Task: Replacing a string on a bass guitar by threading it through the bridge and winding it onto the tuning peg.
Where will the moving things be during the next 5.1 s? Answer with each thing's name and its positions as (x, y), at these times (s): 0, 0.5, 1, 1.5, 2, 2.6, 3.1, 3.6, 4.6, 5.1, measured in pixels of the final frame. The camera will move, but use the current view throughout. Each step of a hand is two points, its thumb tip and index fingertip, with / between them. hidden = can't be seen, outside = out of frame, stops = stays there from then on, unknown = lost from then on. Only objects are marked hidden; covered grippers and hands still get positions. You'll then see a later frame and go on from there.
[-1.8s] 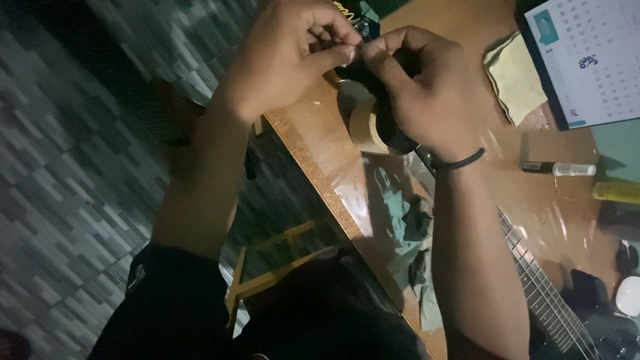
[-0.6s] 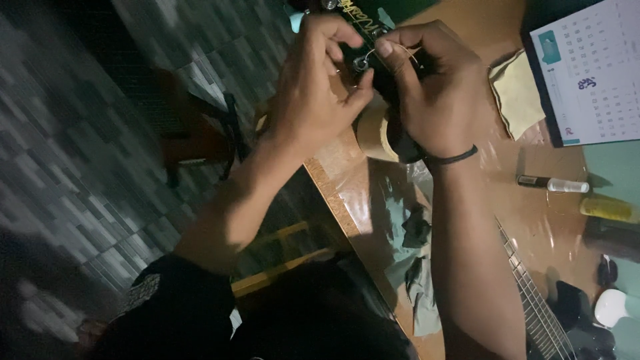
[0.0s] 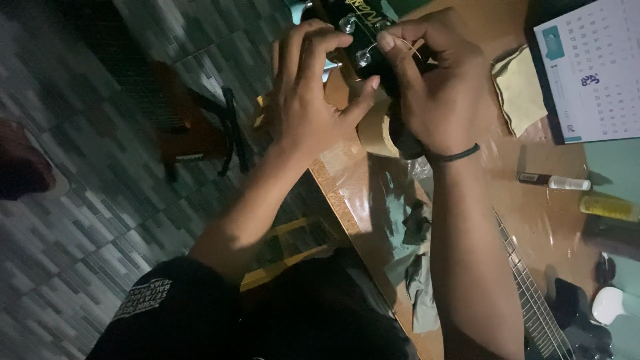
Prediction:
metal bass string: (402, 43) (408, 52) (403, 52) (396, 60) (377, 49) (376, 42) (377, 45) (377, 46) (372, 49) (369, 57)
left hand: (375, 77)/(346, 40) (375, 79)/(346, 45) (375, 76)/(349, 47) (373, 77)/(346, 48) (373, 82)/(345, 48) (374, 79)/(344, 51) (375, 78)/(345, 52) (374, 77)/(344, 53) (373, 81)/(343, 51) (346, 93)/(340, 56)
right hand: (387, 35)/(390, 39) (388, 45)/(393, 45) (385, 41)/(388, 47) (387, 51)/(388, 57) (373, 47)/(384, 47) (370, 38)/(377, 46) (375, 47)/(380, 49) (377, 37)/(390, 50) (379, 42)/(383, 41) (382, 80)/(370, 67)

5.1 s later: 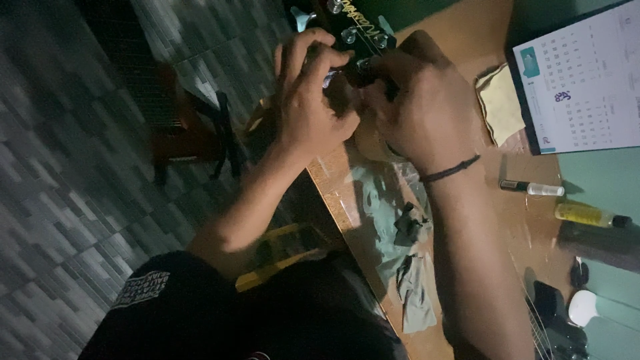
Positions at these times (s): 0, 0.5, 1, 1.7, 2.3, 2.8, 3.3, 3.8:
left hand: (347, 98)/(344, 64) (333, 84)/(333, 67) (334, 84)/(323, 75) (332, 94)/(312, 93) (331, 83)/(319, 75) (329, 69)/(314, 89) (360, 75)/(359, 55) (369, 69)/(371, 59)
right hand: (381, 87)/(371, 75) (371, 84)/(373, 73) (376, 95)/(371, 71) (377, 113)/(372, 65) (368, 101)/(374, 62) (395, 103)/(363, 78) (393, 91)/(360, 65) (394, 92)/(363, 76)

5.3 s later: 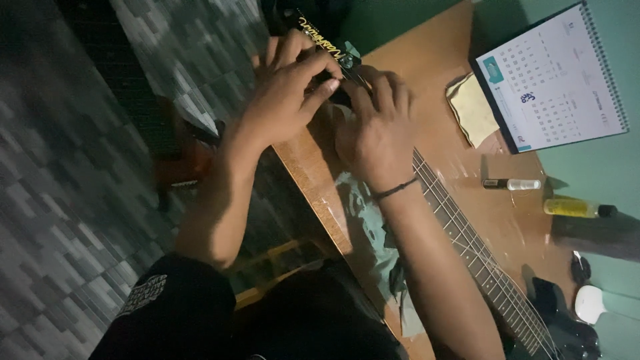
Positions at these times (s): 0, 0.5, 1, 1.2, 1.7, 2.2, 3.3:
left hand: (334, 86)/(332, 77) (315, 96)/(317, 66) (305, 86)/(285, 102) (313, 112)/(297, 80) (312, 107)/(296, 78) (315, 106)/(300, 82) (307, 81)/(293, 109)

